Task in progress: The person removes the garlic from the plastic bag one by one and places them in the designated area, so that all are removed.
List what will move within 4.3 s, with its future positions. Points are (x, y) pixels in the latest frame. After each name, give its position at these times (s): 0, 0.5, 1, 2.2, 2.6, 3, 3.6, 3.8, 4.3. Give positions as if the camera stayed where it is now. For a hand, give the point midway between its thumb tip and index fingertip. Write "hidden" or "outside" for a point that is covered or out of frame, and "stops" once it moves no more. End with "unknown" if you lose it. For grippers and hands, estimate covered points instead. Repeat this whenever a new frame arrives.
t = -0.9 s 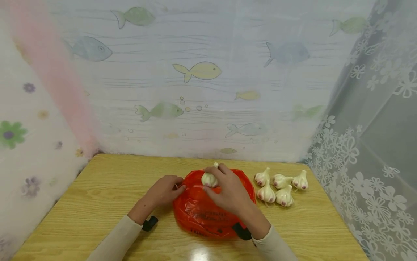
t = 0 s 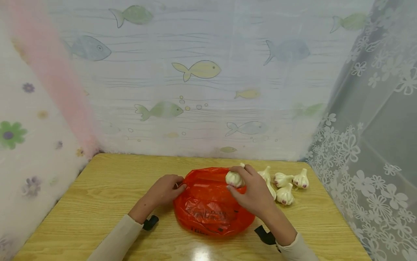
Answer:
white garlic bulb: (235, 178) (247, 177) (263, 176) (301, 180) (305, 186) (306, 191) (304, 196) stops
right hand: (226, 180) (240, 178) (256, 177) (294, 180) (299, 186) (300, 191) (299, 197) stops

